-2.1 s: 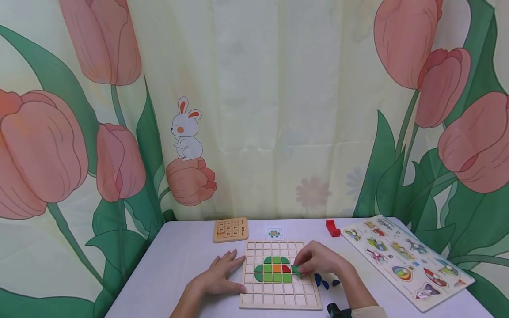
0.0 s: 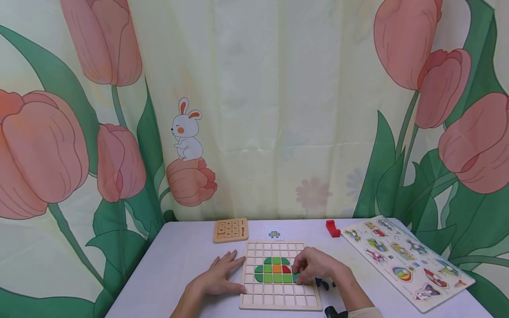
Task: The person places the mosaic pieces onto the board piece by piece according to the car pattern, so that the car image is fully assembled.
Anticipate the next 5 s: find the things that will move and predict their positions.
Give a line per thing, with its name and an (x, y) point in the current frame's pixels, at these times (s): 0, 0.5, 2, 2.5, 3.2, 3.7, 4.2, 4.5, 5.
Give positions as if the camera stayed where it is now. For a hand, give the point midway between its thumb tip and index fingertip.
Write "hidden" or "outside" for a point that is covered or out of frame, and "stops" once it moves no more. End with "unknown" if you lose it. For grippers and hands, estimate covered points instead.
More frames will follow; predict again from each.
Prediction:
blue semicircle mosaic piece: (318, 277) (318, 277) (318, 270) (318, 272) (300, 255) (278, 269) (269, 281) (266, 287) (266, 288)
right hand: (298, 279) (309, 270) (322, 274) (321, 273) (300, 257) (280, 269) (271, 282) (267, 287) (267, 290)

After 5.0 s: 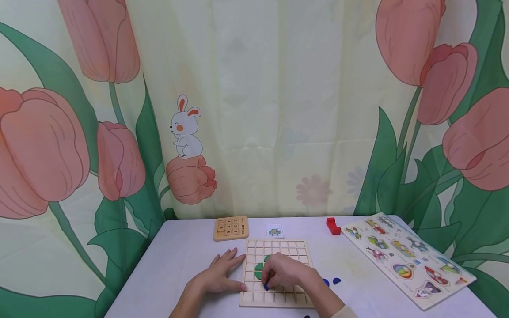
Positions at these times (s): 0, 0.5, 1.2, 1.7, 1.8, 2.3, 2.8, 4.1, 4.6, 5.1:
right hand: (267, 288) (267, 289) (268, 286) (278, 267) (282, 264) (293, 257) (308, 260) (321, 281) stops

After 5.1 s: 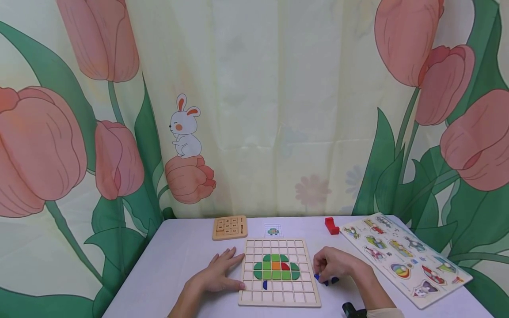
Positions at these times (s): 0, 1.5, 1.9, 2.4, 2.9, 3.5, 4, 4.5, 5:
blue semicircle mosaic piece: (317, 276) (319, 268) (317, 269) (316, 268) (317, 268) (315, 269) (297, 259) (281, 267) (271, 278)
right hand: (320, 278) (320, 272) (320, 271) (318, 271) (319, 271) (317, 268) (297, 255) (281, 264) (270, 275)

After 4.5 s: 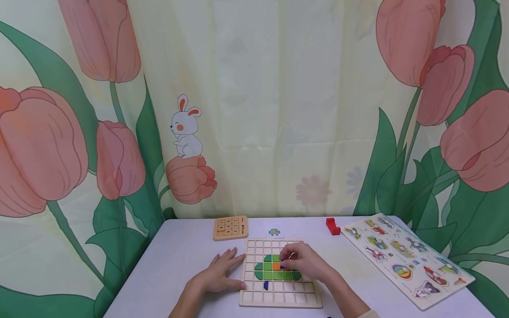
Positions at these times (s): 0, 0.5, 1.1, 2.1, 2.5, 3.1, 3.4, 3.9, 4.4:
blue semicircle mosaic piece: (282, 268) (272, 279) (270, 286) stops
right hand: (282, 264) (271, 276) (271, 285) (271, 289) (277, 274) (299, 255) (309, 257) (322, 268) (328, 279)

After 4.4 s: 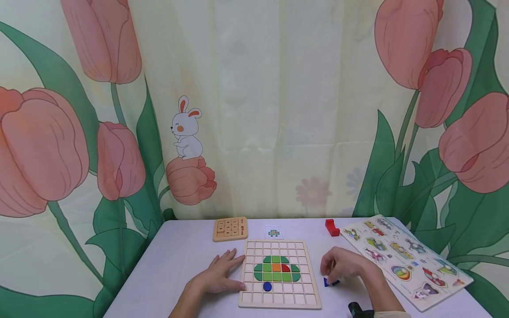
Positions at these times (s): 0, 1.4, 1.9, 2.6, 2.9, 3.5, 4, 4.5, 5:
blue semicircle mosaic piece: (326, 282) (315, 274) (299, 268) (289, 280) (287, 284) stops
right hand: (328, 280) (318, 274) (299, 269) (289, 279) (289, 283) (290, 287) (289, 285) (289, 287) (289, 282)

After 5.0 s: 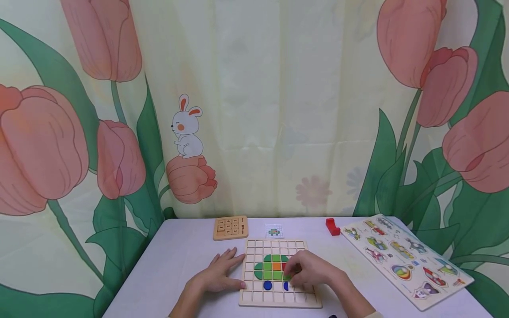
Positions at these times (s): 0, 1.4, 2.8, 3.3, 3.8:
blue semicircle mosaic piece: (335, 281) (335, 281) (329, 279) (317, 270) (310, 265)
right hand: (289, 282) (331, 273) (332, 281) (319, 274) (311, 270)

